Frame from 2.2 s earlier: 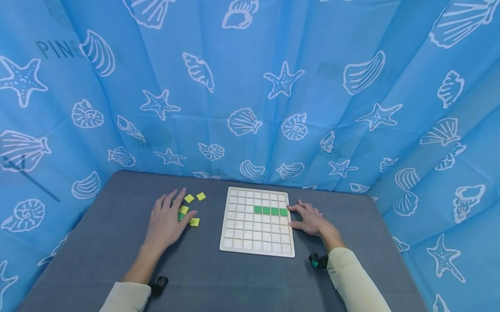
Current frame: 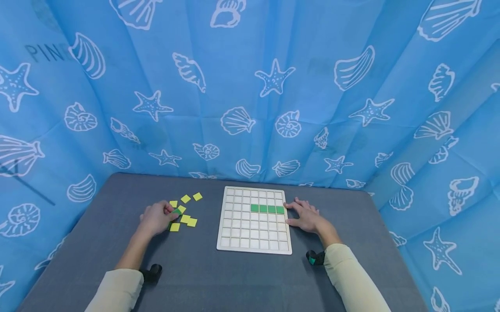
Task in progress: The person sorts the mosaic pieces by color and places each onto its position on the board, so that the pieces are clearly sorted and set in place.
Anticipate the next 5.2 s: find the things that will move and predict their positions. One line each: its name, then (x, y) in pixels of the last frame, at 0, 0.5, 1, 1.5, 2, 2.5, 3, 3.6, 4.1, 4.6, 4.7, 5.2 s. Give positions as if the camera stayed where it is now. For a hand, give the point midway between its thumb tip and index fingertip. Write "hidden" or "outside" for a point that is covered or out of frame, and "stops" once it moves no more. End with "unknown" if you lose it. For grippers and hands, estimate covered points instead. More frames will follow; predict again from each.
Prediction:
green square tile: (177, 212) (189, 201) (204, 198) (224, 195) (240, 200) (246, 207) stops
left hand: (180, 214) (192, 200) (207, 194) (227, 192) (244, 197) (251, 204) (252, 207) (255, 202) (249, 197) unknown

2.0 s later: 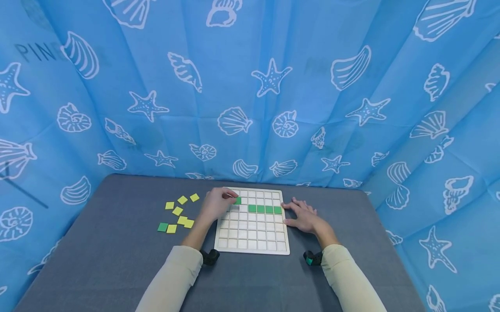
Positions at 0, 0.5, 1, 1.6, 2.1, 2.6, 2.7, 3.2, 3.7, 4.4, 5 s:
green square tile: (237, 201) (244, 207) stops
left hand: (242, 198) (248, 204) (249, 207) (252, 202) (246, 198) unknown

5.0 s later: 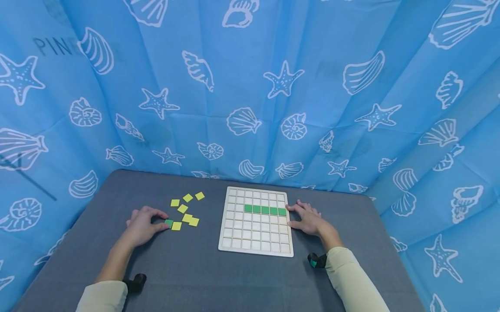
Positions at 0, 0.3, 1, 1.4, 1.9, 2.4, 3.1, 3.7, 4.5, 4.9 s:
green square tile: (169, 223) (167, 224) (172, 208) (185, 206) (205, 199) (222, 199) (239, 204) stops
left hand: (173, 222) (172, 225) (178, 209) (188, 205) (207, 198) (226, 198) (243, 202) (245, 204) (248, 205) (254, 200)

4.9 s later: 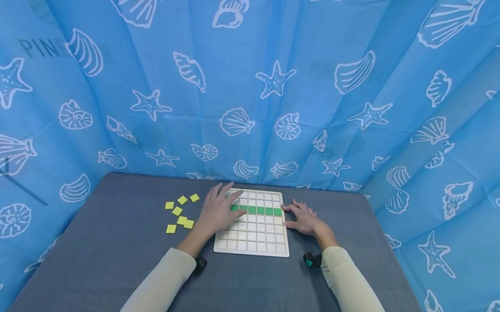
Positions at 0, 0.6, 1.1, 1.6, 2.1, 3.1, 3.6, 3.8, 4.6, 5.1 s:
yellow square tile: (195, 198) (195, 198) (195, 198) (195, 198) (195, 198) (195, 198) (207, 198) (215, 199) (248, 205) (265, 210)
left hand: (249, 200) (245, 200) (232, 199) (215, 199) (204, 196) (201, 199) (213, 197) (220, 197) (252, 203) (269, 207)

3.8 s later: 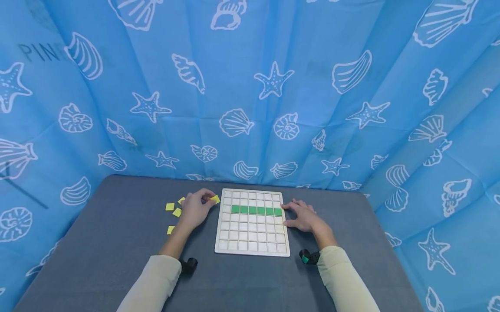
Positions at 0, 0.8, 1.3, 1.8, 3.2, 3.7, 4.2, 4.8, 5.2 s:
yellow square tile: (215, 199) (248, 205) (265, 210) (278, 216) stops
left hand: (220, 198) (252, 203) (269, 207) (282, 214) (285, 220) (289, 213) (275, 208) (256, 207) (243, 202)

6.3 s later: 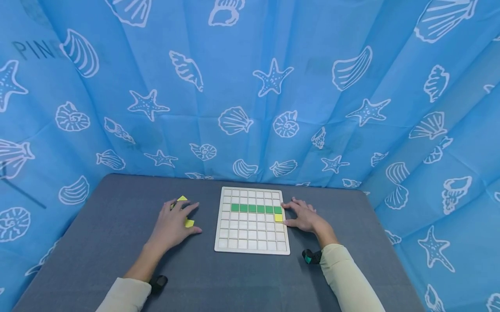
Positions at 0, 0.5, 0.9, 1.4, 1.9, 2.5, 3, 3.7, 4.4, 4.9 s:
yellow square tile: (189, 224) (189, 224) (189, 223) (191, 212) (204, 212) (223, 207) (239, 208) (258, 209) (268, 215) (272, 218)
left hand: (204, 216) (197, 221) (196, 224) (199, 215) (209, 211) (227, 206) (243, 206) (261, 208) (272, 214) (275, 216)

